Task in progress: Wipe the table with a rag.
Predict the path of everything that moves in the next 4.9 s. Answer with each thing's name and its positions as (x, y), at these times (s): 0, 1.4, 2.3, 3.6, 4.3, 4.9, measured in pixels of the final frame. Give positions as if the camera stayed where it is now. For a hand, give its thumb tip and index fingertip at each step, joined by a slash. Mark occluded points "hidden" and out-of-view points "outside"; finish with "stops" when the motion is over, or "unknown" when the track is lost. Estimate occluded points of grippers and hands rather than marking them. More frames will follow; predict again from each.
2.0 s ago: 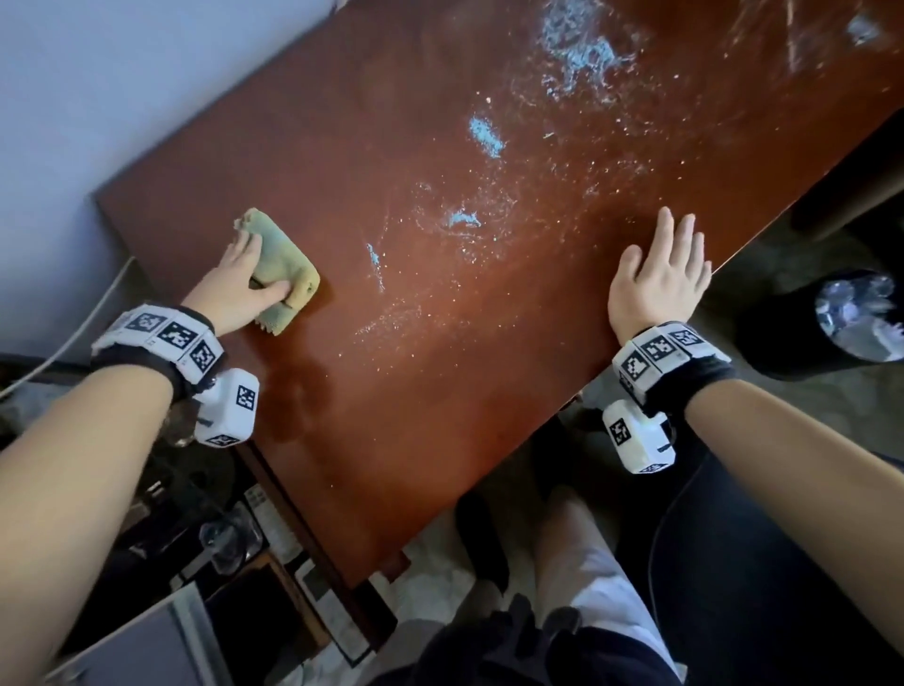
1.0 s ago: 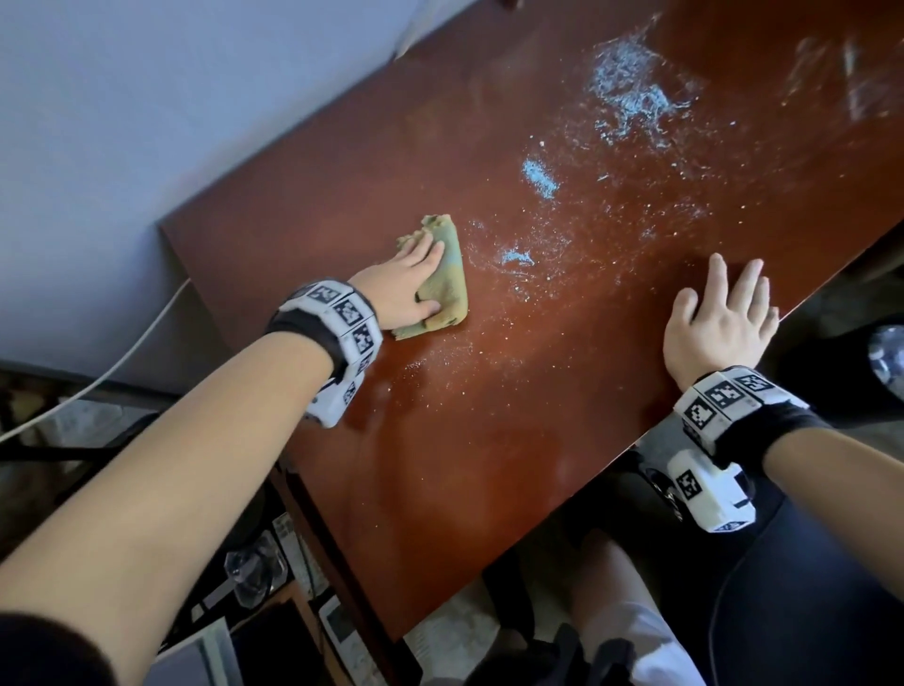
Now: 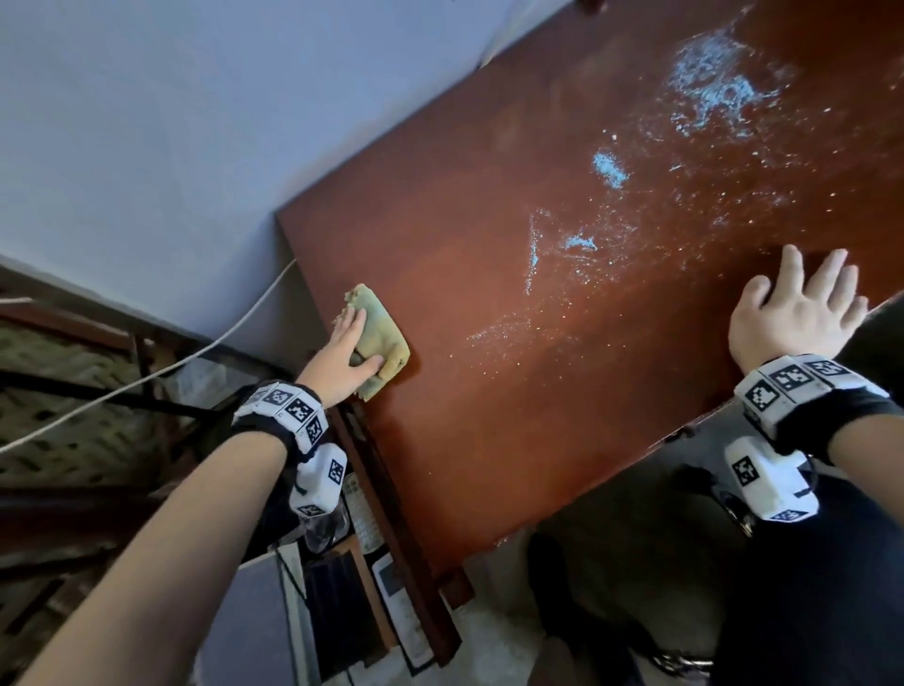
folded yellow-green rag: (377, 339) (414, 348) (481, 402) (436, 458) (541, 437) (615, 305)
left hand: (380, 358)/(360, 308) (422, 368)/(395, 316) (491, 427)/(468, 359) (442, 498)/(429, 416) (556, 486)/(537, 395) (635, 345)/(595, 274)

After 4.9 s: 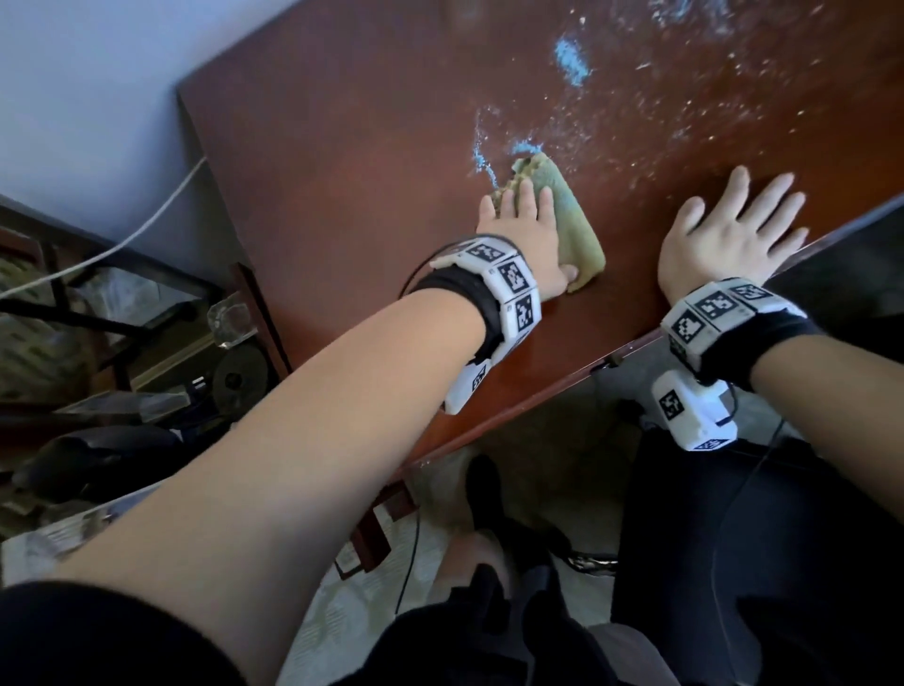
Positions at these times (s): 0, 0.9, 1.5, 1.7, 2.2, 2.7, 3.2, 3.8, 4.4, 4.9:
folded yellow-green rag: (557, 223) (466, 326) (493, 183) (511, 145) (444, 214) (420, 200) (554, 131) (417, 198) (336, 175) (435, 95)
left hand: (572, 269)/(540, 187) (473, 374)/(461, 290) (502, 218)/(481, 147) (521, 178)/(496, 111) (451, 249)/(427, 174) (428, 234)/(404, 158) (551, 174)/(543, 93) (427, 234)/(399, 161) (368, 195)/(315, 151) (455, 134)/(426, 62)
right hand: (704, 200)/(750, 168) (703, 201)/(749, 170) (698, 204)/(748, 171) (699, 202)/(750, 170) (702, 200)/(751, 169) (703, 200)/(760, 171) (704, 202)/(758, 174) (703, 203)/(751, 174) (699, 202)/(782, 164) (700, 201)/(778, 165)

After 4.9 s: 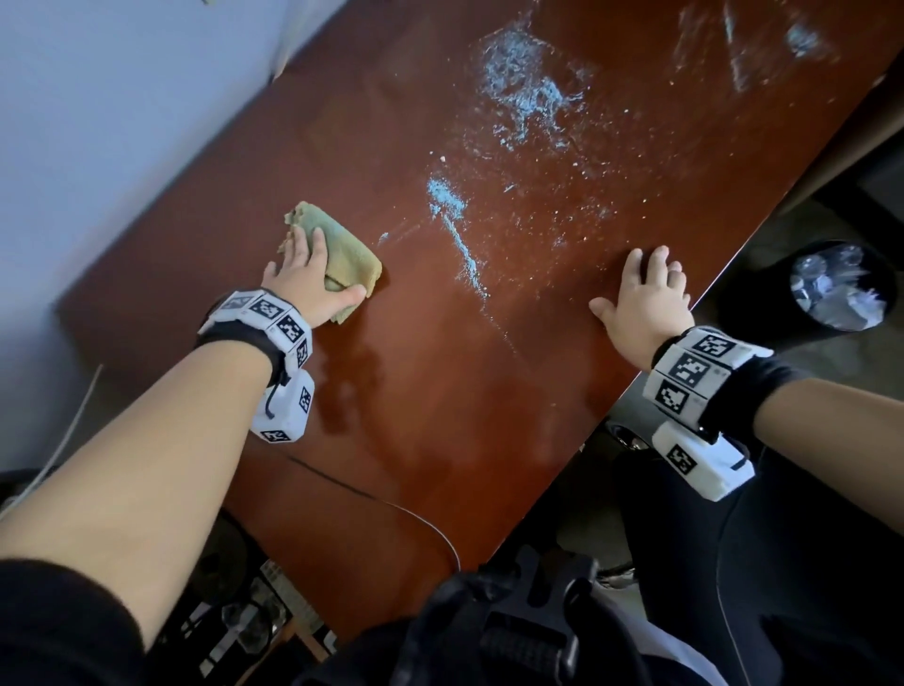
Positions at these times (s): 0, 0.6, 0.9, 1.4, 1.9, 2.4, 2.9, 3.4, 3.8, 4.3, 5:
folded yellow-green rag: (333, 257) (439, 194) (391, 224) (340, 309) (422, 381) (493, 322) (460, 222) (450, 256) (441, 345) (493, 420) (577, 295)
left hand: (364, 287)/(315, 229) (456, 235)/(430, 165) (403, 253)/(370, 193) (357, 338)/(339, 275) (442, 426)/(423, 342) (528, 355)/(478, 287) (505, 233)/(430, 193) (482, 278)/(431, 220) (457, 387)/(438, 308) (505, 474)/(510, 388) (615, 338)/(571, 256)
right hand: (595, 295)/(643, 248) (594, 291)/(641, 246) (621, 268)/(646, 235) (652, 239)/(686, 194) stops

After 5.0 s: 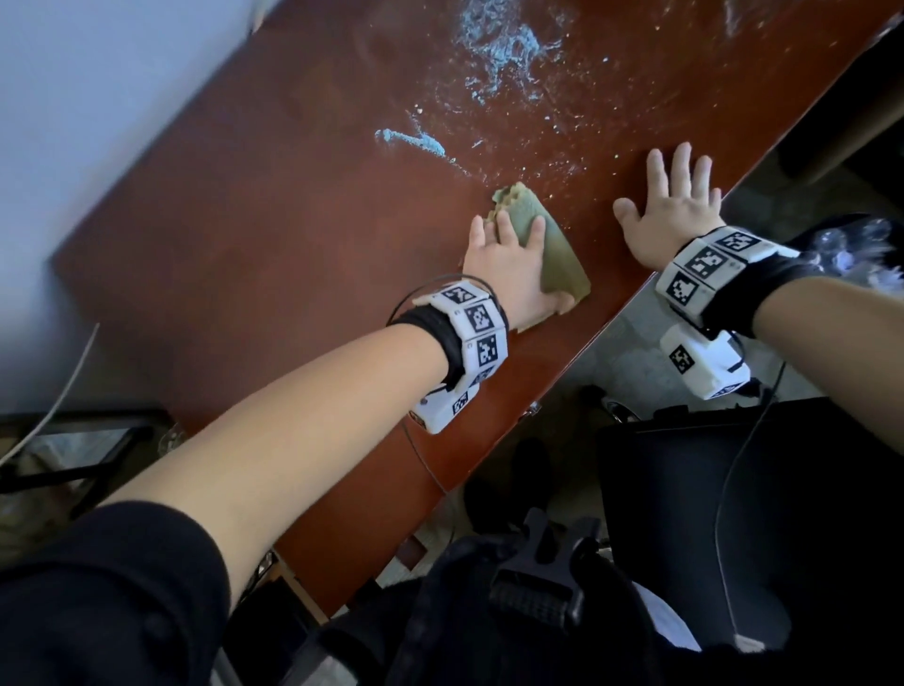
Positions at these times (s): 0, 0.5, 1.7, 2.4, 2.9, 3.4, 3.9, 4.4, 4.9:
folded yellow-green rag: (538, 255) (463, 340) (390, 258) (410, 222) (401, 329) (419, 389) (440, 377) (453, 274) (409, 234)
left hand: (573, 299)/(536, 214) (469, 396)/(483, 310) (419, 279)/(387, 220) (430, 250)/(415, 184) (426, 371)/(406, 299) (441, 418)/(426, 352) (477, 411)/(447, 339) (489, 297)/(454, 239) (438, 244)/(398, 197)

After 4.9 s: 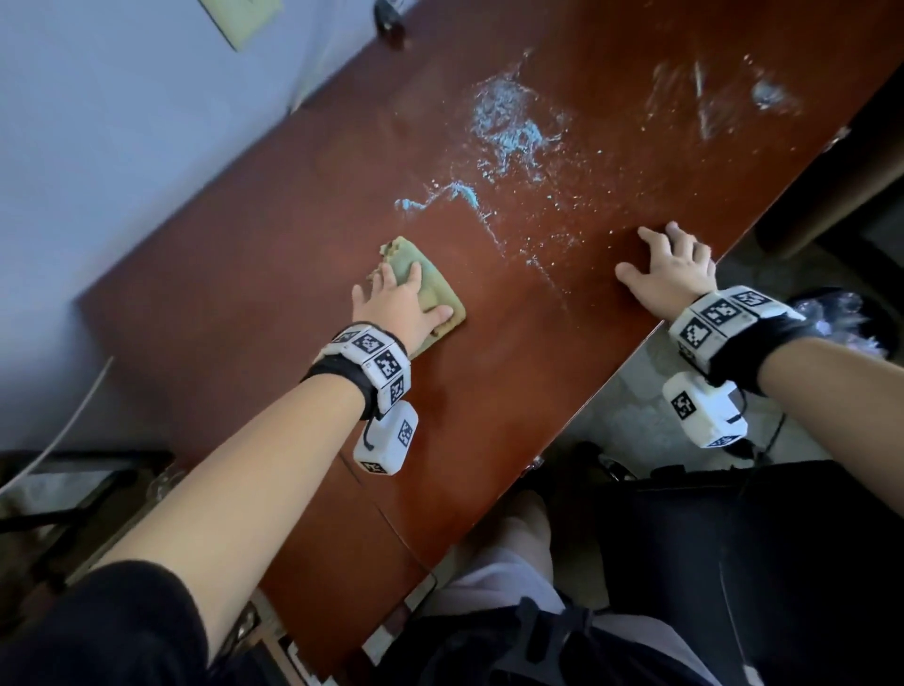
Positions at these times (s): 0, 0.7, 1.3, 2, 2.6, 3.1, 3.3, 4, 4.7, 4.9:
folded yellow-green rag: (422, 291) (360, 264) (448, 221) (303, 247) (415, 193) (423, 229) (368, 238) (329, 221) (328, 218) (293, 223)
left hand: (449, 302)/(414, 258) (389, 273)/(351, 234) (471, 244)/(449, 194) (328, 248)/(286, 220) (430, 211)/(422, 167) (436, 255)/(426, 204) (387, 256)/(363, 213) (349, 226)/(312, 198) (346, 227)/(307, 196) (314, 227)/(271, 202)
right hand: (620, 261)/(646, 225) (612, 262)/(668, 206) (611, 258)/(667, 204) (612, 260)/(669, 205) (612, 260)/(668, 206) (613, 259)/(670, 204) (616, 253)/(669, 205) (564, 77)/(581, 39) (570, 96)/(587, 56) (570, 96)/(587, 56)

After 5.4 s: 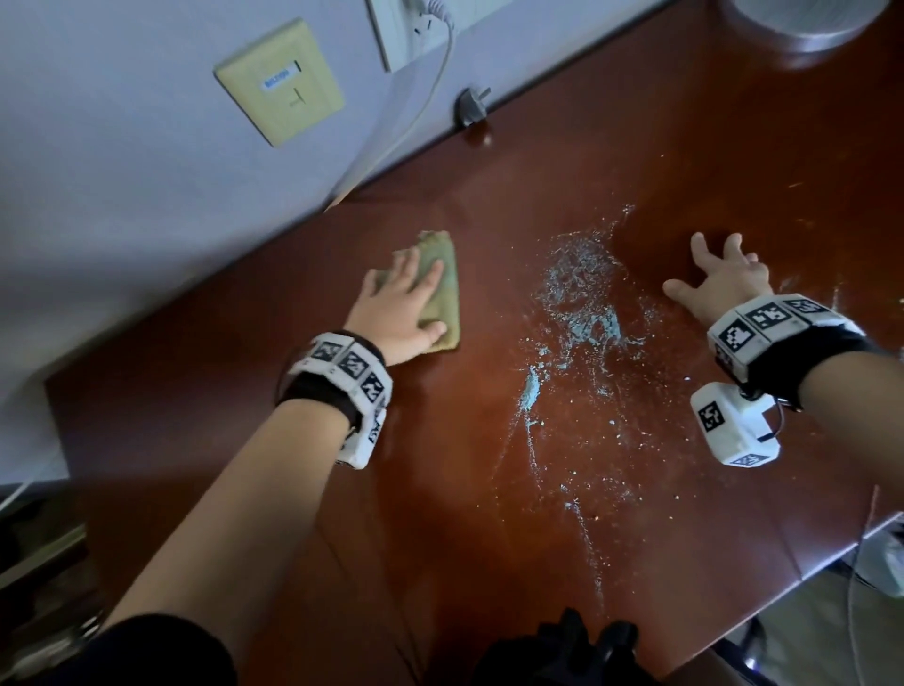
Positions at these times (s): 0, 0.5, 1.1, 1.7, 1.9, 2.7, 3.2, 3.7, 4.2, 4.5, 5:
folded yellow-green rag: (429, 291) (424, 304) (406, 221) (451, 241) (426, 205) (549, 283) (444, 241) (511, 345) (490, 341) (472, 274) (596, 342)
left hand: (443, 322)/(437, 256) (437, 329)/(424, 267) (428, 233)/(395, 183) (465, 262)/(453, 199) (444, 222)/(418, 167) (534, 307)/(577, 259) (436, 262)/(463, 207) (491, 371)/(544, 329) (468, 362)/(524, 320) (459, 296)/(501, 241) (576, 372)/(629, 325)

